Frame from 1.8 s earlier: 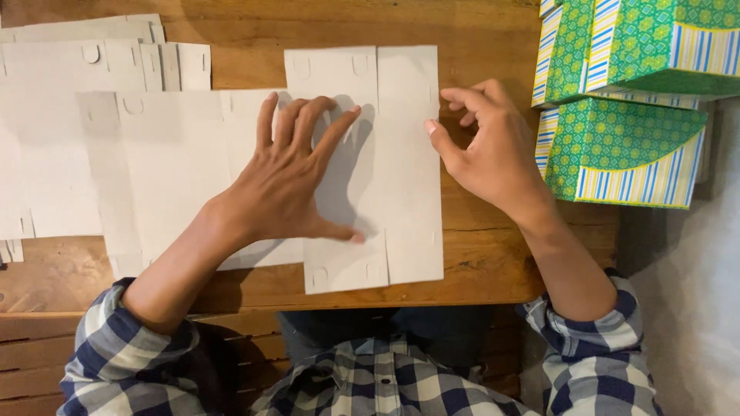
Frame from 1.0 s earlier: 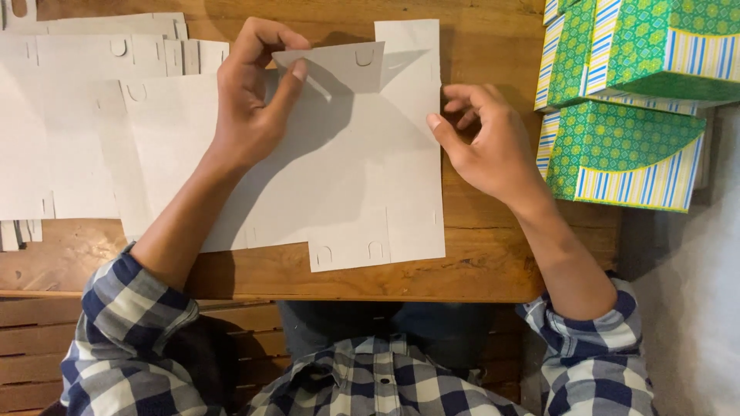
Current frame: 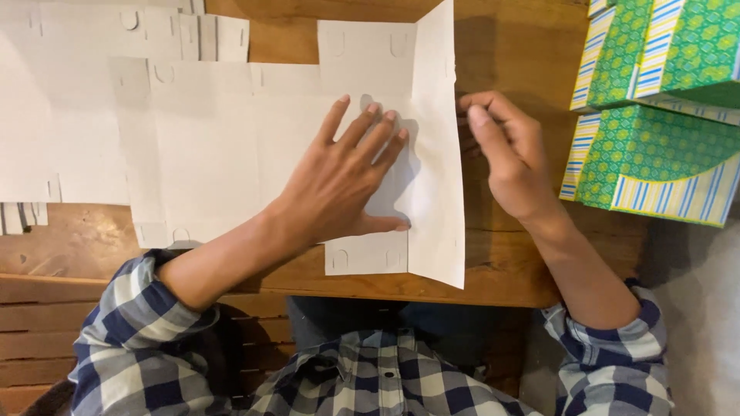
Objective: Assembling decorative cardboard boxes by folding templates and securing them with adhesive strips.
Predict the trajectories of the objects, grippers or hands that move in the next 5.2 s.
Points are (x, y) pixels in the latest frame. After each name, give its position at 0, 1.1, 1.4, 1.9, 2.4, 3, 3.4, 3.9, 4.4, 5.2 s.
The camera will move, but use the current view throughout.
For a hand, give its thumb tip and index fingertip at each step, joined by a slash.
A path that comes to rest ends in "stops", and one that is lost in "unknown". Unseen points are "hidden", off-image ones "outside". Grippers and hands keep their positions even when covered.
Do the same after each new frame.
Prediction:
green patterned cardboard box template: (298, 153) (283, 153) (283, 152) (280, 158) stops
left hand: (410, 233)/(400, 129) (327, 113)/(358, 50) (397, 236)/(393, 93) (387, 251)/(392, 98) (385, 250)/(395, 122) stops
right hand: (472, 113)/(454, 119) (372, 194)/(375, 134) (366, 199)/(376, 137) (391, 174)/(408, 111) (398, 233)/(430, 185) (402, 177)/(435, 125) (405, 131)/(438, 77) (405, 83)/(441, 32) (403, 131)/(436, 80) (400, 224)/(431, 176)

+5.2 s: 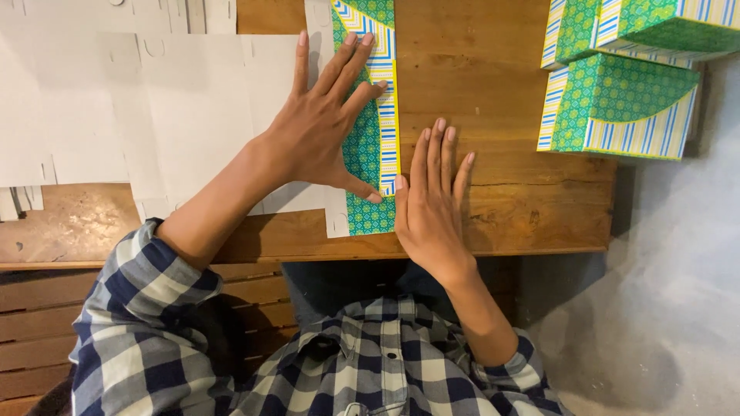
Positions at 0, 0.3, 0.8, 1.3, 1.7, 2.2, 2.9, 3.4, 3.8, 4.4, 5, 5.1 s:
green patterned cardboard box template: (276, 122) (275, 124) (276, 124) (276, 122) (274, 125) (274, 126) (265, 127) (262, 132) (297, 161) (372, 80) (361, 152) (357, 154)
left hand: (384, 207)/(383, 85) (383, 208)/(382, 87) (383, 207)/(387, 77) (385, 206)/(385, 79) (381, 207)/(388, 75) (379, 214)/(382, 90) (333, 47)/(343, 27) (312, 27)/(330, 0) (256, 129)/(289, 72) (146, 282)/(126, 209) (413, 196)/(421, 170) (432, 192)/(436, 165)
right hand: (398, 178)/(424, 130) (397, 148)/(420, 98) (391, 82)/(413, 27) (391, 54)/(413, 0) (391, 82)/(411, 30) (391, 152)/(410, 101) (382, 156)/(328, 141) (415, 150)/(397, 151) (481, 168)/(495, 151) (558, 122)/(586, 85) (482, 139)/(495, 133) (482, 139)/(496, 132)

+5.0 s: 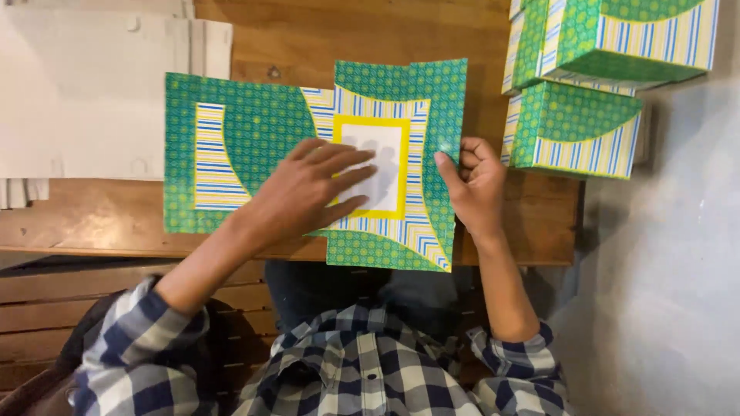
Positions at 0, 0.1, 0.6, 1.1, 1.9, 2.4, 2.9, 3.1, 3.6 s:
green patterned cardboard box template: (321, 159) (320, 163) (318, 156) (307, 155) stops
left hand: (364, 199)/(372, 176) (387, 198)/(390, 174) (402, 202)/(394, 171) (365, 169)/(367, 158) (397, 210)/(395, 128) stops
right hand: (432, 152)/(445, 148) (432, 153)/(446, 147) (459, 164)/(444, 148) (379, 191)/(385, 146) (399, 199)/(423, 159) (397, 203)/(427, 156) (396, 172)/(434, 124) (396, 155)/(435, 108) (397, 119)/(437, 74)

